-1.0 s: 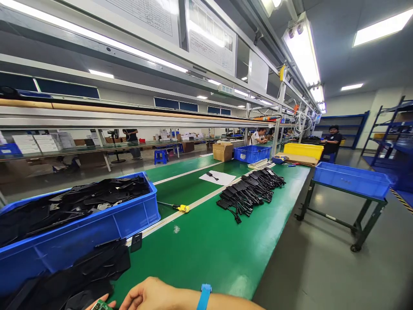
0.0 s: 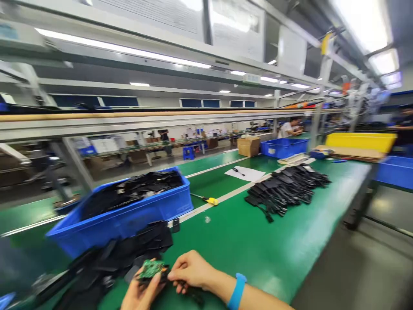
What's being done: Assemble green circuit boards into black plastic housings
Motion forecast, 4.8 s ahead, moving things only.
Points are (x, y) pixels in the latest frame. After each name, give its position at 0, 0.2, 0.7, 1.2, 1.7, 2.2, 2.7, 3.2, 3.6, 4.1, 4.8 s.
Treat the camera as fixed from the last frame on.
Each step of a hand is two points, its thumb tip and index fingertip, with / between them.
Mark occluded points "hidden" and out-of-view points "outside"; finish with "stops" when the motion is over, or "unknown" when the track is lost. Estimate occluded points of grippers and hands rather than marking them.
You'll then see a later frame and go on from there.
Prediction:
green circuit board with cables in black housing: (152, 270) (155, 269) (153, 276) (153, 280) (152, 282) (154, 284) (153, 285) (157, 281) (157, 283) (159, 281) (167, 281)
left hand: (162, 272)/(155, 264) (159, 273)/(153, 263) (156, 275)/(151, 263) (153, 274)/(154, 267) (152, 276)/(155, 268) (153, 275)/(156, 269) (153, 275)/(156, 270) (156, 272)/(155, 269) (154, 274)/(154, 271) (154, 275)/(153, 272) (174, 284)/(172, 288)
right hand: (163, 278)/(173, 277) (167, 273)/(175, 277) (168, 277)/(176, 282) (164, 285)/(174, 289) (167, 285)/(174, 292) (166, 291)/(176, 293) (165, 292)/(176, 293) (165, 289)/(175, 298) (165, 286)/(173, 300) (167, 282)/(176, 296) (173, 275)/(168, 280)

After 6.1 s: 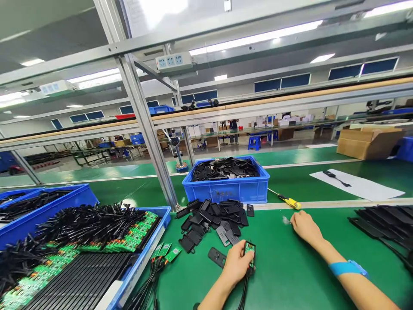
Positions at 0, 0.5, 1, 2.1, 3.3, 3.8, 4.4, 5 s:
green circuit board with cables in black housing: (250, 253) (245, 244) (245, 244) (253, 251) (326, 240) stops
black plastic housing cover: (250, 210) (248, 206) (255, 240) (253, 249) (326, 239) stops
green circuit board with cables: (165, 250) (165, 250) (165, 250) (165, 250) (195, 229) (266, 226) (252, 240) (246, 242)
black plastic housing base: hidden hidden hidden hidden hidden (209, 235) (242, 238) (244, 244)
left hand: (256, 249)/(253, 252) (257, 249)/(244, 234) (260, 257)/(255, 245) (271, 267)/(262, 245) (189, 258)/(192, 245) (211, 241)/(212, 238) (245, 238)/(246, 233) (252, 246)/(247, 232)
right hand: (293, 217)/(292, 222) (244, 205)/(249, 204) (259, 232)/(255, 228) (253, 240)/(252, 241) unknown

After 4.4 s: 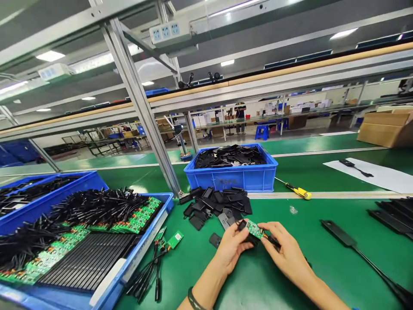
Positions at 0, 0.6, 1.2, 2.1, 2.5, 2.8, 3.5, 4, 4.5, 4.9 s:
green circuit board with cables: (254, 229) (248, 231) (247, 236) (245, 235) (247, 235) (246, 235) (255, 245) (255, 245) (252, 238) (246, 232)
black plastic housing base: (244, 227) (244, 232) (245, 237) (242, 236) (245, 236) (245, 237) (254, 247) (254, 247) (250, 239) (245, 233)
left hand: (247, 227)/(249, 222) (254, 235)/(249, 221) (249, 229)/(247, 225) (245, 227)/(243, 223) (247, 230)/(245, 226) (248, 228)/(246, 228) (259, 245)/(260, 244) (259, 247)/(261, 246) (267, 246)/(259, 234) (260, 237)/(254, 232)
right hand: (263, 237)/(257, 227) (262, 241)/(252, 233) (256, 244)/(263, 253) (254, 244)/(259, 259) (255, 244)/(260, 259) (252, 247)/(260, 263) (259, 239)/(255, 240) (259, 238)/(258, 243) (282, 200)/(280, 203) (232, 203)/(224, 195)

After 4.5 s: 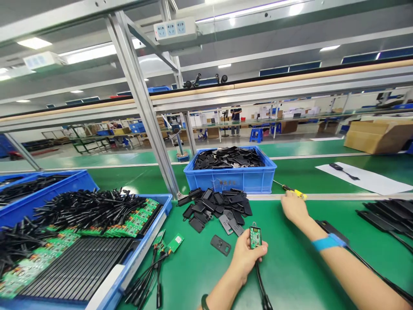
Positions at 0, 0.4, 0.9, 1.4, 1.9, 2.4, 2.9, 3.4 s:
green circuit board with cables: (256, 238) (250, 232) (256, 234) (265, 239) (263, 238) (322, 233) (328, 236) (328, 236)
black plastic housing base: (256, 239) (250, 234) (256, 236) (266, 241) (263, 239) (320, 231) (329, 237) (329, 237)
black plastic housing cover: hidden (229, 199) (271, 227) (266, 237) (263, 236) (321, 230) (328, 235) (328, 235)
green circuit board with cables: (175, 244) (175, 244) (175, 244) (175, 244) (175, 244) (175, 244) (189, 229) (204, 215)
left hand: (270, 245)/(260, 234) (263, 237)/(256, 232) (274, 250)/(265, 235) (281, 260)/(271, 239) (277, 250)/(269, 236) (272, 256)/(259, 225) (191, 239)/(195, 230) (200, 225)/(200, 218)
right hand: (281, 201)/(278, 204) (233, 203)/(224, 196) (274, 216)/(270, 213) (267, 230)/(269, 229) (263, 228)/(261, 231) (312, 227)/(310, 224) (265, 244)/(257, 237) (258, 248)/(246, 245)

